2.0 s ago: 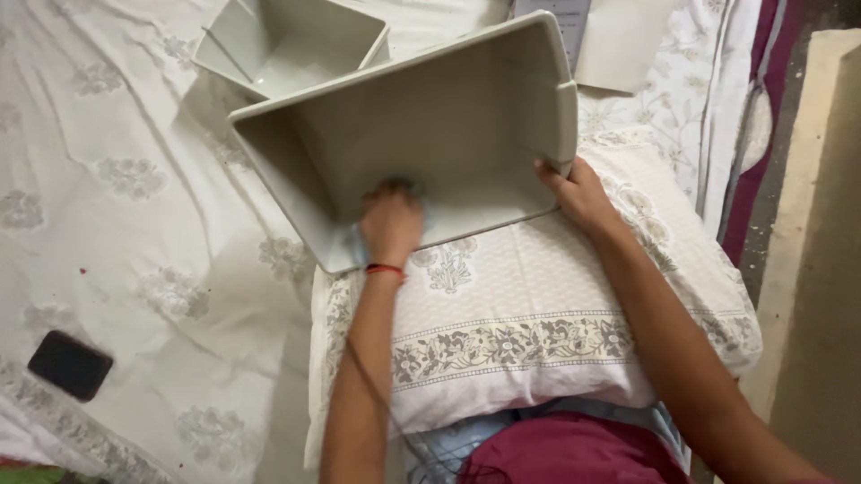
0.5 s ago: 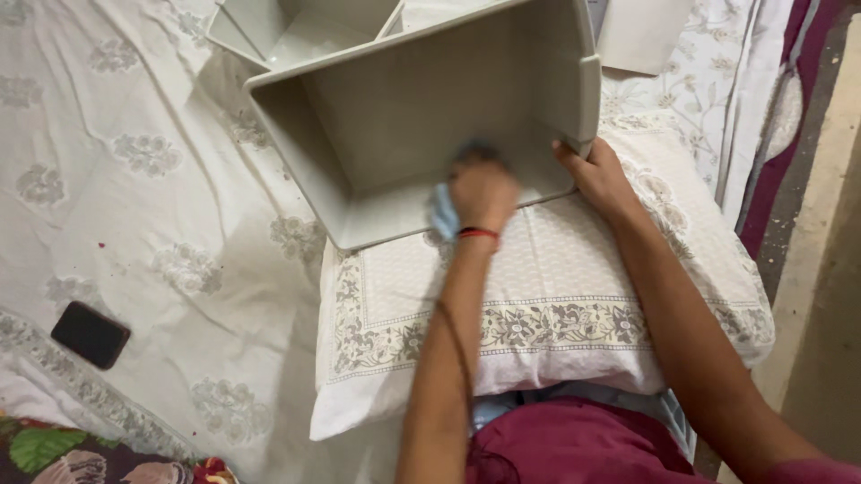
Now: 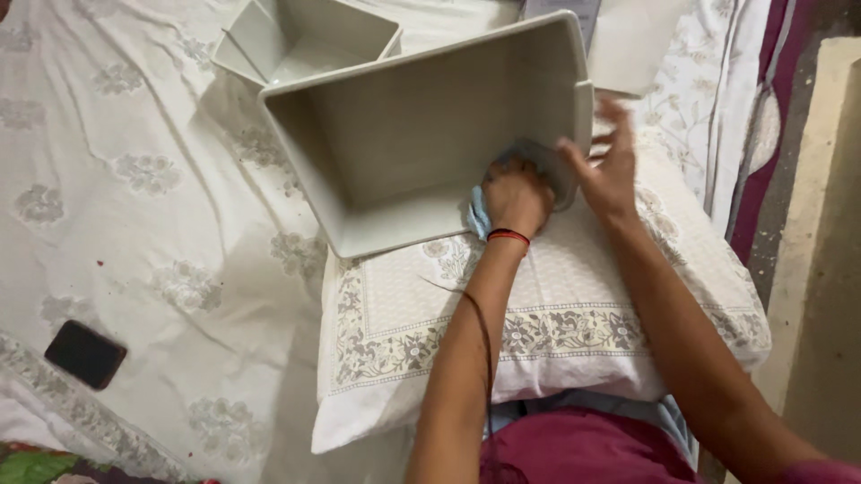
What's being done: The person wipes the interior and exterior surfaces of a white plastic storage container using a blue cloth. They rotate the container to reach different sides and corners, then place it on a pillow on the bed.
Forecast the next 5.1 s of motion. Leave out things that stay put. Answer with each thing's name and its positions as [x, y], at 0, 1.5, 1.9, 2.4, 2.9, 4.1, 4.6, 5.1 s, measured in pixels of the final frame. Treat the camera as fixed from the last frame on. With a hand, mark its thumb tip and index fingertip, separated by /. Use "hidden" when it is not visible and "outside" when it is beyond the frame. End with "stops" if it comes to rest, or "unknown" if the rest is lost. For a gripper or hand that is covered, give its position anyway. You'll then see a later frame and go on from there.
large white plastic storage container: [430, 132] [444, 104] [449, 129] [446, 127] [450, 126] [450, 129] stops
light blue cloth: [495, 199] [441, 230] [480, 219] [437, 233] [470, 217] [418, 235] [482, 226] [396, 233]
left hand: [544, 181]/[532, 174] [428, 192]/[416, 191] [508, 193]/[503, 186] [426, 196]/[415, 195] [508, 189]/[503, 181] [450, 202]/[446, 188] [519, 193]/[516, 187] [427, 203]/[420, 191]
right hand: [561, 143]/[601, 100] [530, 150]/[531, 159] [529, 161]/[531, 169] [531, 162]/[535, 170] [533, 162]/[533, 164] [532, 159]/[536, 165] [540, 159]/[544, 165] [530, 159]/[532, 161]

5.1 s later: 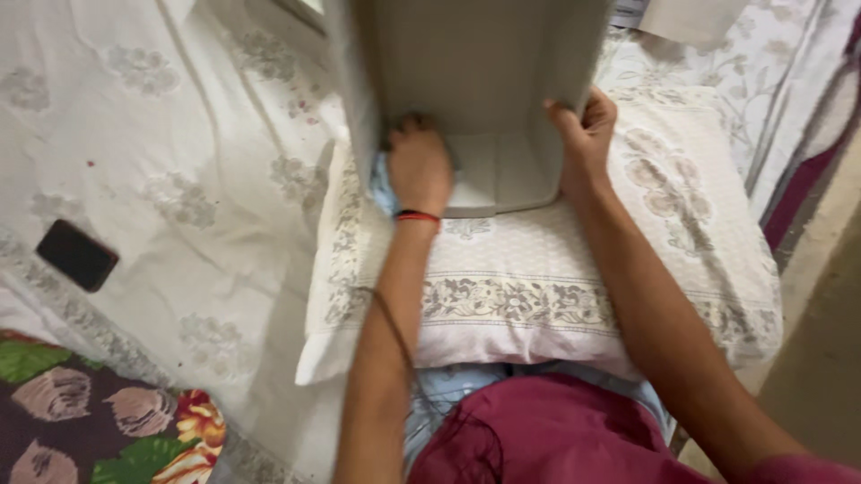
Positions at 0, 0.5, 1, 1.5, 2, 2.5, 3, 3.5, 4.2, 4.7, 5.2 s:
large white plastic storage container: [471, 65] [472, 57] [466, 61] [494, 49] [538, 13] [609, 64] [494, 59] [488, 67] stops
light blue cloth: [394, 175] [444, 174] [479, 174] [465, 177] [454, 173] [447, 178] [416, 195] [429, 173] [437, 166] [567, 159] [442, 162]
left hand: [431, 145]/[426, 131] [486, 147]/[485, 133] [521, 138]/[519, 131] [531, 152]/[523, 142] [563, 159]/[514, 165] [528, 219]/[502, 177] [488, 141]/[475, 137] [445, 175]/[440, 146] [448, 152]/[451, 143] [590, 148]/[594, 123] [459, 149]/[454, 134]
right hand: [553, 106]/[555, 109] [557, 108]/[559, 106] [554, 111]/[554, 107] [575, 102]/[575, 95] [576, 105]/[552, 118] [741, 64]/outside [643, 113]/[658, 117] [622, 127]/[625, 115] [618, 132]/[623, 124] [616, 132]/[619, 126] [612, 134]/[616, 120]

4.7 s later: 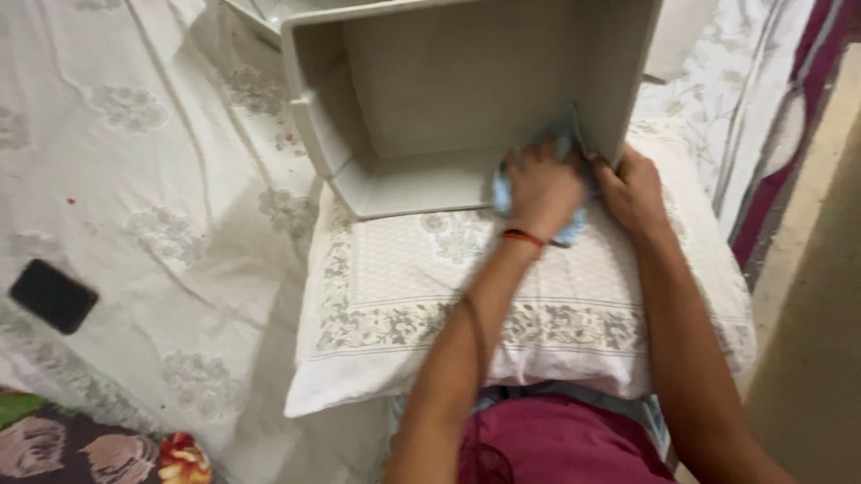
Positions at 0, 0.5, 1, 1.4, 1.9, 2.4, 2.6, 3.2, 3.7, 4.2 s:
large white plastic storage container: [471, 97] [466, 98] [470, 102] [467, 100] [453, 102] [473, 92] [496, 148] [475, 191] [497, 188] [483, 190]
light blue cloth: [549, 181] [430, 186] [475, 175] [470, 178] [480, 180] [448, 206] [488, 259] [539, 223] [479, 243] [569, 187]
left hand: [570, 171]/[572, 147] [446, 173]/[441, 159] [485, 174]/[486, 162] [491, 163]/[482, 145] [498, 172]/[495, 143] [458, 194]/[459, 188] [498, 242]/[503, 234] [534, 197]/[555, 187] [490, 284]/[515, 260] [582, 207]/[607, 186]
right hand: [593, 156]/[596, 150] [590, 158]/[592, 145] [593, 160]/[597, 147] [588, 153]/[592, 149] [585, 152]/[590, 156] [628, 112]/[627, 123] [644, 110]/[657, 106] [598, 89]/[600, 64] [638, 93]/[617, 71] [622, 85]/[632, 76]

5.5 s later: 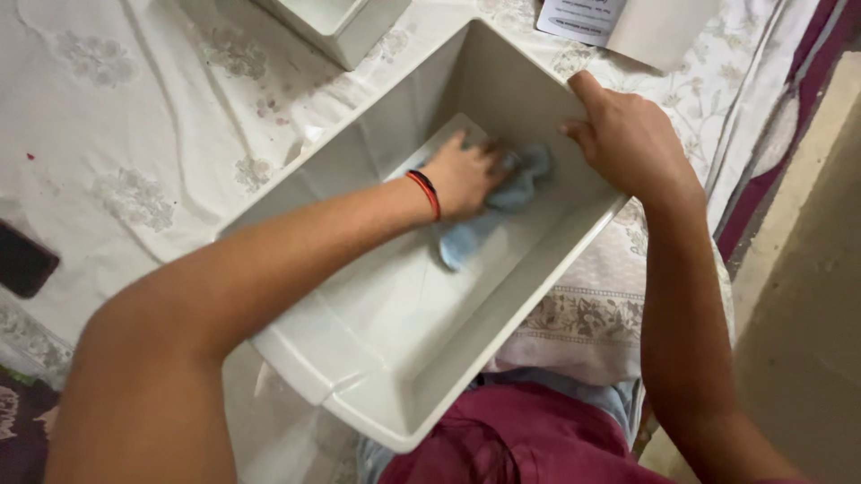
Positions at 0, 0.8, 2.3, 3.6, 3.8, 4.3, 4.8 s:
large white plastic storage container: [424, 235] [429, 227] [442, 251] [425, 255] [426, 250] [451, 263] [431, 267]
light blue cloth: [491, 202] [372, 269] [429, 231] [428, 260] [398, 339] [471, 405] [514, 236]
left hand: [485, 214]/[514, 172] [371, 247]/[375, 225] [432, 239]/[453, 188] [414, 209]/[402, 193] [387, 302]/[357, 296] [462, 378]/[459, 377] [512, 225]/[554, 204]
right hand: [566, 125]/[582, 96] [572, 123]/[583, 93] [565, 124]/[575, 96] [554, 125]/[568, 110] [554, 122]/[575, 109] [548, 130]/[560, 112] [551, 130]/[564, 115]

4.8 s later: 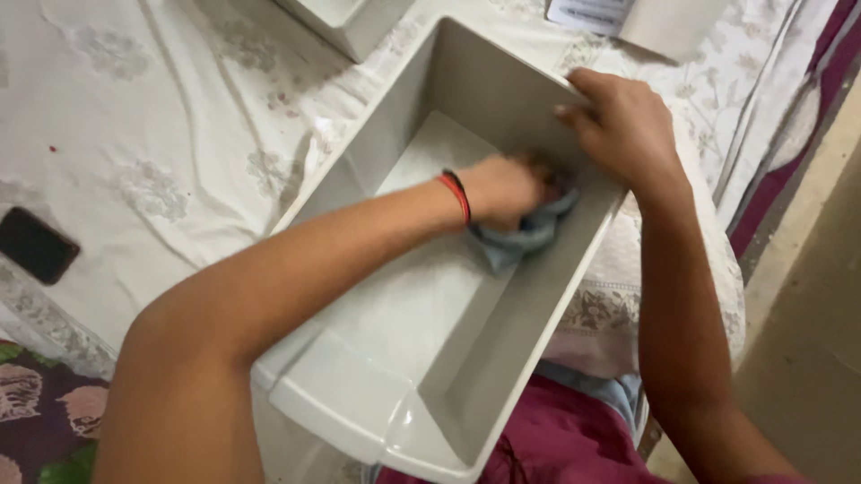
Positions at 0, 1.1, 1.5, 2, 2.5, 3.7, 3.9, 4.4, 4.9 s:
large white plastic storage container: [441, 253] [439, 133] [488, 150] [489, 168] [469, 167] [480, 170] [477, 170] [491, 174] [467, 169]
light blue cloth: [525, 222] [454, 192] [465, 230] [407, 127] [561, 170] [536, 175] [570, 258] [376, 206] [509, 199]
left hand: [523, 211]/[566, 189] [424, 204]/[435, 188] [430, 246]/[456, 226] [396, 133]/[383, 101] [557, 194]/[566, 145] [573, 209]/[602, 187] [559, 263]/[590, 262] [406, 233]/[400, 208] [569, 206]/[603, 185]
right hand: [563, 113]/[576, 97] [589, 189]/[634, 105] [669, 132]/[620, 104] [673, 121]/[623, 101] [670, 126]/[619, 111] [564, 56]/[575, 51] [561, 57]/[581, 63] [559, 87]/[586, 52] [553, 75]/[577, 47]

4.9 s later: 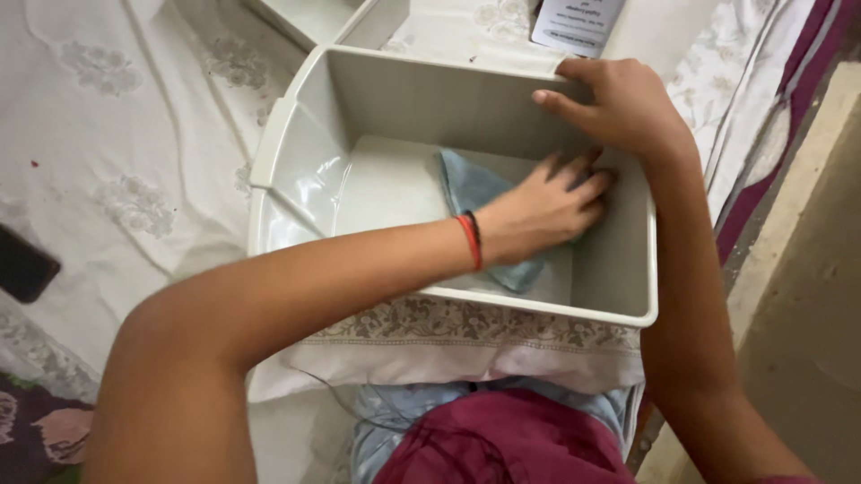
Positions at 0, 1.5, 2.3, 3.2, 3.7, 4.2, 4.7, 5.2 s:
large white plastic storage container: [460, 186] [469, 185] [470, 187] [472, 187] [470, 192] [476, 189] stops
light blue cloth: [500, 215] [534, 275] [460, 184] [381, 208] [503, 189] [373, 184] [525, 283] [566, 241]
left hand: [559, 222]/[590, 202] [534, 299]/[561, 271] [489, 203]/[493, 196] [396, 209]/[392, 180] [500, 202]/[518, 188] [412, 201]/[413, 193] [539, 308]/[549, 291] [579, 229]/[601, 186]
right hand: [542, 98]/[565, 72] [550, 95]/[568, 81] [545, 94]/[565, 77] [550, 99]/[570, 87] [549, 100]/[571, 91] [554, 101]/[573, 91] [552, 102]/[579, 96] [558, 103]/[589, 99]

